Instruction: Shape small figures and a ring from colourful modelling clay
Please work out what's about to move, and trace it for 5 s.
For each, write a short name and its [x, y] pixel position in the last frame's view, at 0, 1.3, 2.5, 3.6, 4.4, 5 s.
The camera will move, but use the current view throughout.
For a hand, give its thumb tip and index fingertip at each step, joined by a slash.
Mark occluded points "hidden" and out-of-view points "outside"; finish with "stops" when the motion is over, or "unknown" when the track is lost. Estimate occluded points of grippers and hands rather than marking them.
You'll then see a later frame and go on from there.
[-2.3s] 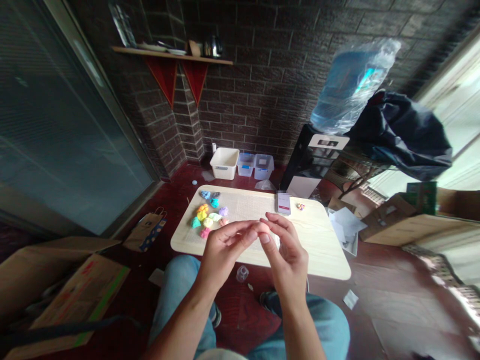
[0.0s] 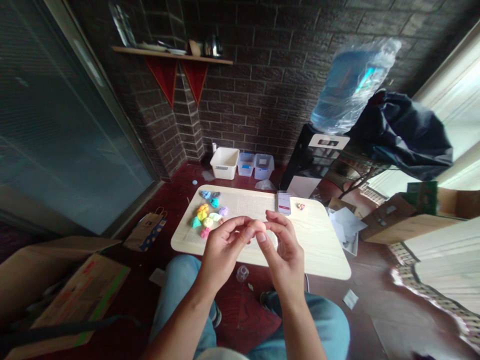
salmon pink clay piece: [259, 227] [261, 222] [259, 218] stops
left hand: [254, 228]/[255, 222] [245, 220]/[254, 220] [252, 225]/[254, 208] stops
right hand: [260, 234]/[260, 228] [268, 229]/[265, 226] [263, 241]/[269, 216] unknown

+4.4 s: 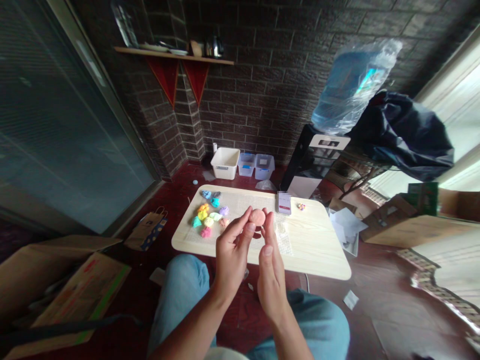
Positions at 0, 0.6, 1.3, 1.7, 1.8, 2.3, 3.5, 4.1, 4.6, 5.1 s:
salmon pink clay piece: [258, 217] [259, 219] [262, 224] stops
left hand: [254, 224]/[252, 208] [253, 224]/[253, 210] [254, 224]/[257, 215] [254, 222]/[257, 214] [255, 222]/[256, 216] [254, 222]/[254, 218] [258, 227]/[255, 218] [257, 226]/[256, 219] stops
right hand: [263, 247]/[270, 218] [265, 238]/[272, 215] [263, 234]/[267, 217] [262, 235]/[267, 218] [261, 235]/[267, 218] [261, 237]/[267, 219] [262, 231]/[258, 225] stops

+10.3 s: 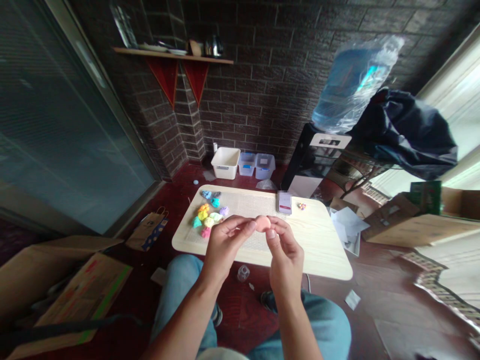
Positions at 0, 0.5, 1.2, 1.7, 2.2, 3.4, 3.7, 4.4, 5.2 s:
right hand: [268, 231]/[264, 228] [270, 231]/[266, 232] [267, 236]/[268, 223] [264, 239]/[270, 218] [261, 239]/[269, 219] [265, 239]/[270, 225] [261, 237]/[271, 223] [260, 239]/[267, 223] [263, 234]/[262, 224]

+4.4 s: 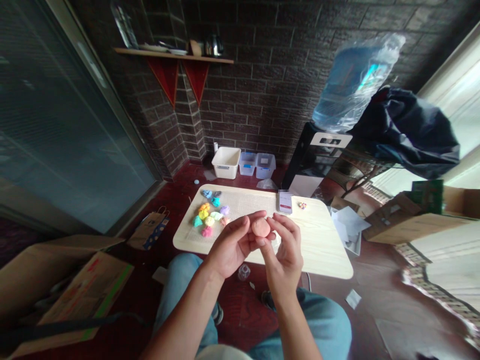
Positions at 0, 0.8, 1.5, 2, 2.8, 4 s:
salmon pink clay piece: [261, 228] [263, 228] [268, 227] [247, 234] hidden [246, 236]
left hand: [249, 218]/[263, 214] [255, 221]/[258, 222] [265, 230]/[264, 226] [251, 211]/[267, 212] [242, 209]/[272, 207] [232, 206]/[255, 202]
right hand: [260, 237]/[267, 221] [264, 232]/[262, 223] [270, 231]/[267, 227] [253, 230]/[256, 215] [257, 211]/[248, 232] [248, 237]/[246, 228]

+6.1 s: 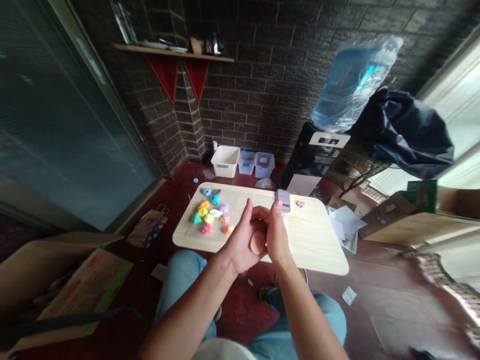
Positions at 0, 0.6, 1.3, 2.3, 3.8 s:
salmon pink clay piece: [258, 242] [255, 245] [251, 249] [244, 238] [255, 226]
left hand: [253, 201]/[276, 212] [248, 206]/[272, 211] [242, 206]/[270, 214] [232, 203]/[257, 202] [254, 220]/[254, 221]
right hand: [276, 204]/[244, 220] [258, 207]/[249, 230] [254, 205]/[239, 227] [257, 215]/[250, 210] [256, 226]/[257, 229]

